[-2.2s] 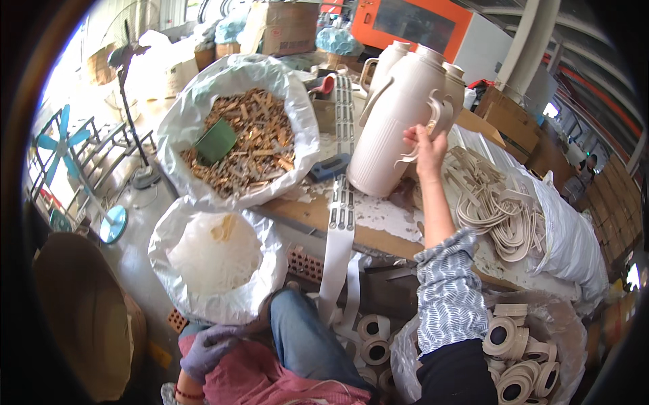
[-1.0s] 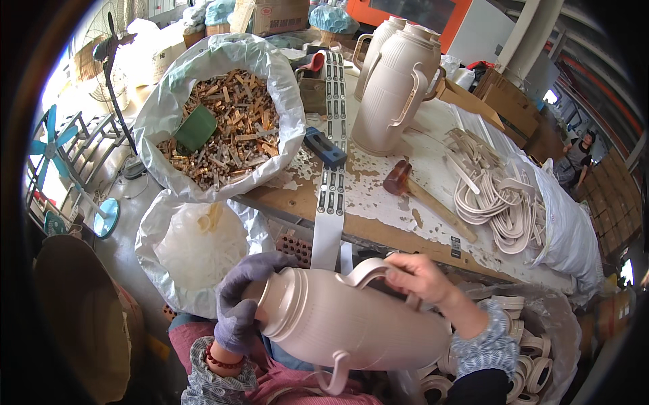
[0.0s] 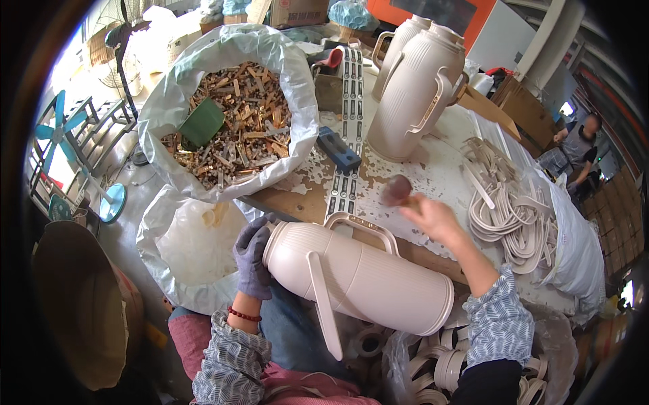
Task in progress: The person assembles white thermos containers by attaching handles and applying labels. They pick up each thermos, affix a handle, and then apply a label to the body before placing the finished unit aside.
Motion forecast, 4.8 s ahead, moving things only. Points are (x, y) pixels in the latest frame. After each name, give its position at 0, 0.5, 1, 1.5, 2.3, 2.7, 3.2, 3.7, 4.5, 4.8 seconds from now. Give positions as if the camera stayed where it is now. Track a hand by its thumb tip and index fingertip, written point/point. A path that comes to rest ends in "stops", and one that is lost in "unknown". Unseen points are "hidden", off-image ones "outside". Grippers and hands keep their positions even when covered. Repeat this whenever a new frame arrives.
white thermos with carry handle: (357, 277) (384, 215) (444, 109) hidden hidden (448, 102) stops
mallet with wooden handle: (418, 206) (465, 226) stops
white ribbed thermos: hidden hidden hidden outside outside (196, 330) (187, 367) (209, 357) (202, 360) (198, 364)
small black logo label: hidden hidden hidden hidden hidden hidden hidden (217, 364) (201, 358) (198, 356)
left hand: (263, 234)/(261, 218) (267, 234)/(248, 156) (207, 351)/(205, 341) outside outside outside (137, 323)/(125, 297) (156, 334)/(140, 305) (171, 334)/(153, 303) (195, 361)/(147, 306)
right hand: (401, 212)/(412, 209) (456, 233)/(457, 218) (445, 118)/(467, 115) (373, 176)/(370, 173) (264, 262)/(253, 247) (228, 284)/(196, 285) (230, 391)/(207, 349) (219, 354)/(219, 353) (201, 352)/(205, 349) (203, 348)/(208, 346)

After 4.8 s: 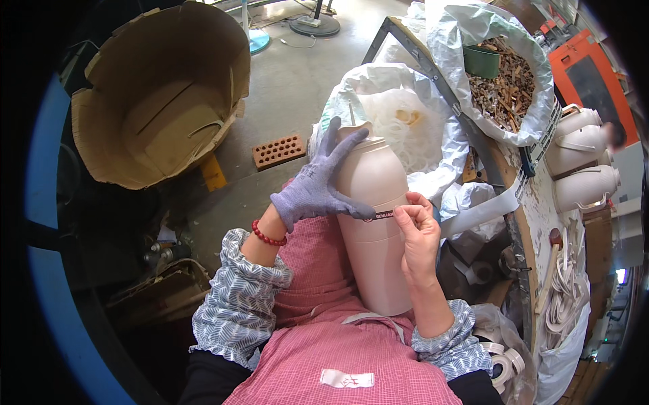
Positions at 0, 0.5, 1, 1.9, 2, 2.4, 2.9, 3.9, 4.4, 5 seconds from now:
white ribbed thermos: (373, 223) (382, 226) (327, 154) (184, 34) (291, 33) (461, 169) (435, 166) (399, 268) (389, 283) (393, 283)
translucent sealing ring: hidden hidden hidden (444, 184) (461, 192) (524, 185) (468, 188) hidden hidden hidden
copper-coloured handle trim: hidden hidden hidden hidden hidden hidden hidden (502, 110) (389, 229) (400, 236)
left hand: (367, 219)/(364, 131) (363, 182)/(341, 122) (260, 122)/(244, 102) (196, 50)/(195, 15) (277, 46)/outside (490, 204)/(521, 161) (467, 215)/(499, 162) (338, 232)/(335, 200) (379, 242)/(380, 229) (387, 236)/(375, 236)
right hand: (395, 210)/(396, 213) (399, 205)/(410, 200) (359, 251)/(375, 224) (444, 177)/(439, 184) (468, 186)/(461, 191) (532, 194)/(523, 168) (466, 203)/(465, 198) (504, 112)/(505, 112) (405, 235)/(410, 231) (409, 224)/(414, 217)

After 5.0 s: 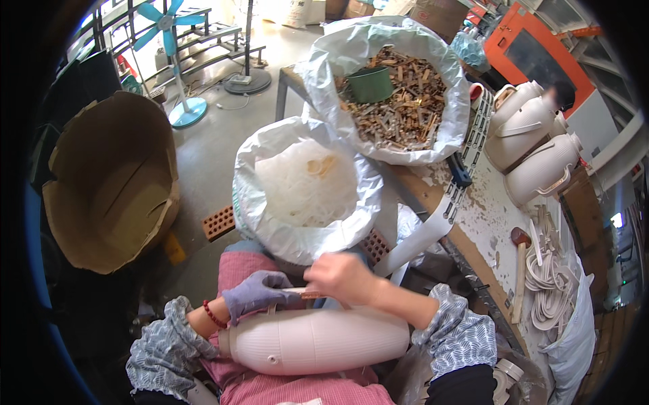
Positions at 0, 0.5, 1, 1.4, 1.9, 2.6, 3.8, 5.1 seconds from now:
white ribbed thermos: (314, 340) (311, 317) (300, 333) (279, 331) (286, 328) (365, 323) (384, 264) (256, 234)
copper-coloured handle trim: hidden (407, 127) (290, 294) (280, 350) (286, 361) hidden (398, 212) (222, 188)
left hand: (296, 298)/(290, 298) (276, 340)/(284, 319) (274, 301)/(284, 287) (271, 377)/(265, 347) (267, 370)/(276, 349) (283, 308)/(288, 278) (322, 198)/(331, 192) (172, 250)/(171, 239)
right hand: (315, 284)/(316, 276) (402, 127)/(404, 125) (301, 308)/(297, 298) (294, 355)/(285, 347) (294, 366)/(289, 357) (384, 296)/(380, 286) (490, 322)/(488, 321) (375, 356)/(351, 335)

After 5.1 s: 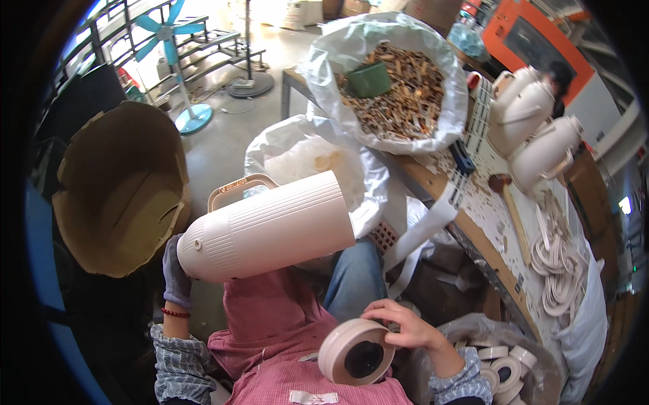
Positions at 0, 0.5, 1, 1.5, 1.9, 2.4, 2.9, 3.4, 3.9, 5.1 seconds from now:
white ribbed thermos: (269, 229) (289, 245) (294, 277) (290, 250) (315, 288) (356, 290) (349, 331) (343, 344) (315, 344) (303, 323)
copper-coloured handle trim: (233, 186) (251, 199) (277, 234) (251, 196) (319, 238) hidden hidden hidden hidden hidden
round white base cap with black centre: (356, 352) (404, 235) (381, 266) (389, 243) (353, 330) hidden hidden hidden hidden hidden
white U-shaped carry handle: hidden hidden hidden hidden hidden (541, 232) (563, 223) (422, 225) (306, 251) (239, 157)
left hand: (188, 248)/(186, 238) (196, 260)/(196, 250) (227, 284)/(224, 270) (170, 252)/(178, 241) (220, 234)/(216, 222) (323, 323)/(323, 311) (350, 388)/(373, 368) (334, 326)/(341, 285) (289, 334)/(285, 327) (209, 249)/(236, 260)
right hand: (388, 340)/(365, 320) (406, 261)/(413, 233) (372, 312)/(382, 280) (390, 262)/(386, 239) (412, 254)/(412, 243) (531, 268)/(536, 266) (550, 239)/(549, 239) (392, 303)/(390, 271) (352, 311)/(340, 297) (321, 257)/(312, 229)

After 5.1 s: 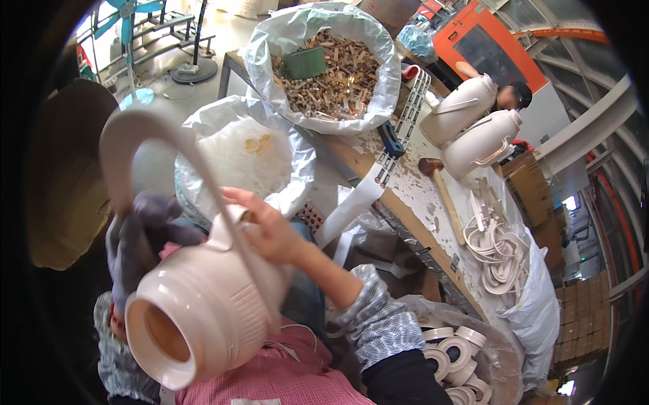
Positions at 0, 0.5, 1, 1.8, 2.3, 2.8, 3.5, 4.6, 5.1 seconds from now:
white ribbed thermos: (213, 299) (488, 166) (448, 108) (465, 132) stops
white ribbed thermos: hidden hidden outside outside outside (108, 360) (92, 242) (235, 212) (228, 220)
translucent sealing ring: hidden hidden hidden hidden hidden hidden (256, 189) (306, 188) (280, 222)
white U-shaped carry handle: (152, 127) (501, 127) hidden hidden hidden hidden hidden hidden hidden
left hand: (117, 214)/(142, 227) (163, 254)/(167, 246) outside outside outside (112, 371)/(104, 377) (59, 253)/(54, 255) (285, 223)/(282, 158) (282, 243)/(294, 187)
right hand: (227, 229)/(218, 201) (518, 173)/(513, 175) (429, 117)/(429, 112) (215, 233)/(205, 228) (219, 236)/(210, 230) (174, 315)/(147, 283) (252, 191)/(254, 187) (309, 198)/(301, 178) (285, 229)/(278, 225)

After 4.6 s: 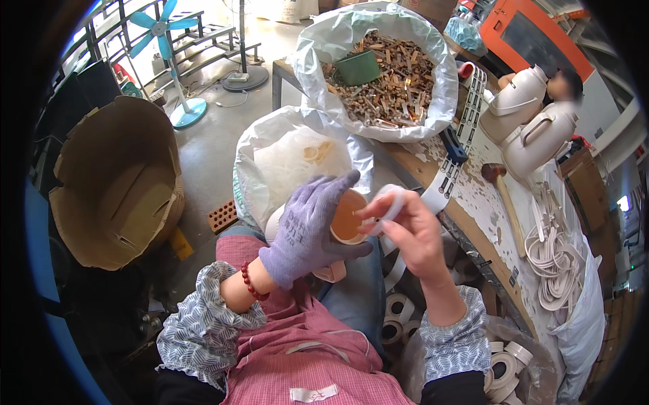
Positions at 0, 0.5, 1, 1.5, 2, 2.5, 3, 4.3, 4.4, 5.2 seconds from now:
white ribbed thermos: (309, 229) (302, 234) (324, 261) (281, 247) (274, 269) (273, 270) (282, 284) (306, 315) (301, 318) (295, 321)
small black logo label: hidden hidden hidden (449, 182) (286, 253) (273, 256) hidden hidden hidden hidden
translucent sealing ring: (383, 210) (355, 239) (363, 258) hidden hidden hidden hidden hidden hidden hidden
copper-coloured handle trim: hidden hidden hidden hidden hidden hidden hidden (391, 102) (365, 104) (281, 271)
left hand: (360, 242)/(360, 179) (355, 260)/(371, 207) (334, 264)/(364, 247) (267, 154)/(255, 154) (254, 225)/(254, 188) (261, 244)/(264, 204) (274, 233)/(263, 201) (281, 284)/(283, 264) (277, 275)/(281, 264) (272, 286)/(281, 264)
right hand: (386, 220)/(379, 199) (360, 246)/(352, 242) (375, 270)/(366, 266) (447, 180)/(451, 174) (304, 250)/(305, 250) (284, 251)/(288, 251) (276, 275)/(286, 234) (383, 102)/(385, 100) (359, 112)/(359, 109) (300, 276)/(290, 264)

